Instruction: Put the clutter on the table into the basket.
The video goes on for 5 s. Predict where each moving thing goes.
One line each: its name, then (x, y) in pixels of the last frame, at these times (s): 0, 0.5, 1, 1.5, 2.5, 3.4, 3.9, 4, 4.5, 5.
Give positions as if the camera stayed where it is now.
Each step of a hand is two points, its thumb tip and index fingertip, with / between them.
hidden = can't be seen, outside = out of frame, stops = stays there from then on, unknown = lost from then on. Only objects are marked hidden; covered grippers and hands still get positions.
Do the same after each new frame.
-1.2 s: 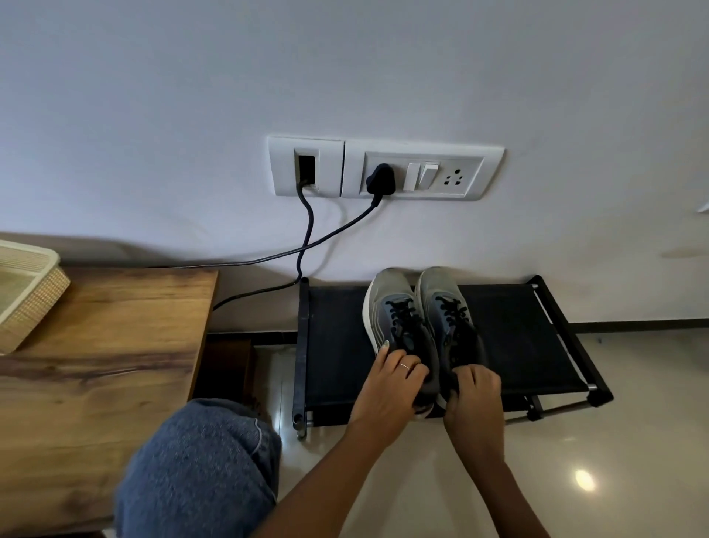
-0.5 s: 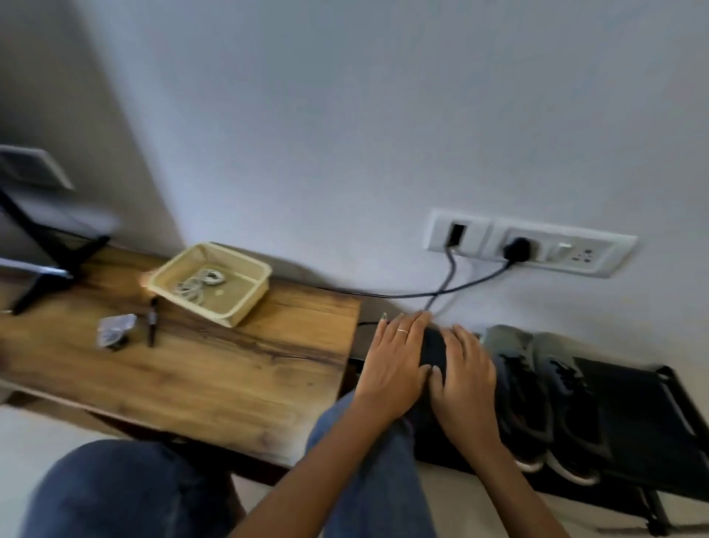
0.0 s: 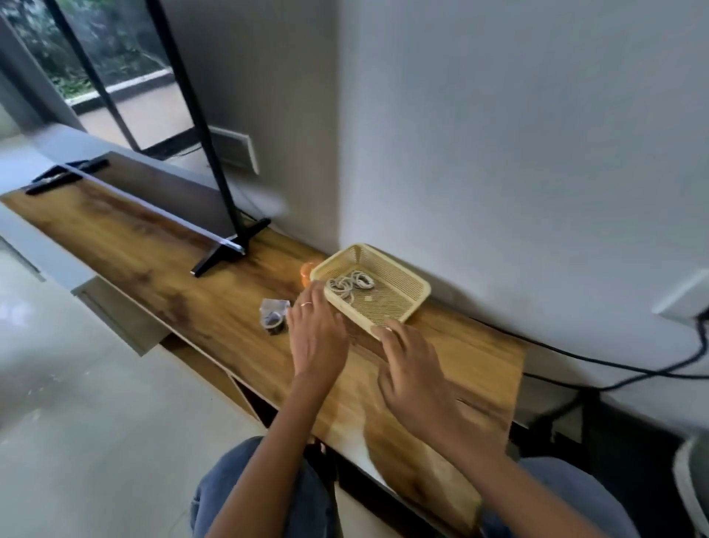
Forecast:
small orange container: (308, 272) (308, 272) (297, 280) (358, 277) (371, 308) stops
small roll of tape: (274, 323) (274, 323) (277, 322) (277, 321) (392, 293) stops
black pen with green cap: (302, 318) (302, 318) (302, 318) (302, 318) (290, 304) (312, 266) (390, 273) (388, 278) (374, 281) (356, 285)
small clear plastic box: (275, 307) (275, 307) (275, 307) (275, 307) (275, 307) (275, 307) (275, 307) (275, 307) (275, 307) (307, 292)
left hand: (334, 312)/(322, 280) (281, 325)/(251, 304) (275, 333)/(255, 311) (277, 324)/(257, 317) (302, 317)/(286, 303) (316, 291)/(312, 287) (320, 303)/(300, 296) (322, 303)/(301, 296) (298, 312)/(281, 306) (262, 312)/(245, 311)
right hand: (384, 365)/(375, 329) (300, 309)/(288, 292) (302, 280)/(292, 264) (349, 287)/(351, 263) (395, 281)/(396, 285) (317, 270)/(335, 285) (394, 280)/(400, 276) (400, 281)/(399, 277) (318, 271)/(312, 275) (266, 324)/(269, 320)

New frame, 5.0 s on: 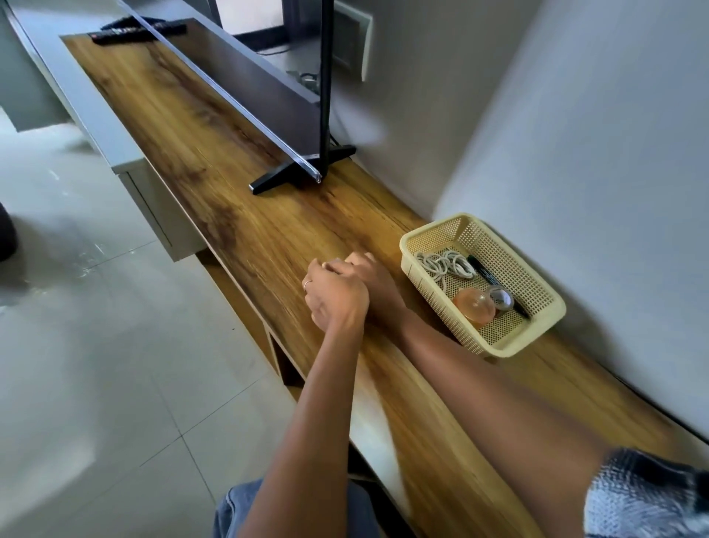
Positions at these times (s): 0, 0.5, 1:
small clear plastic box: (391, 257) (457, 252) (498, 294)
left hand: (332, 267)/(309, 257) (373, 259)/(382, 253) (443, 277)/(422, 254)
right hand: (329, 282)/(332, 276) (448, 266)/(446, 229) (491, 302)/(499, 275)

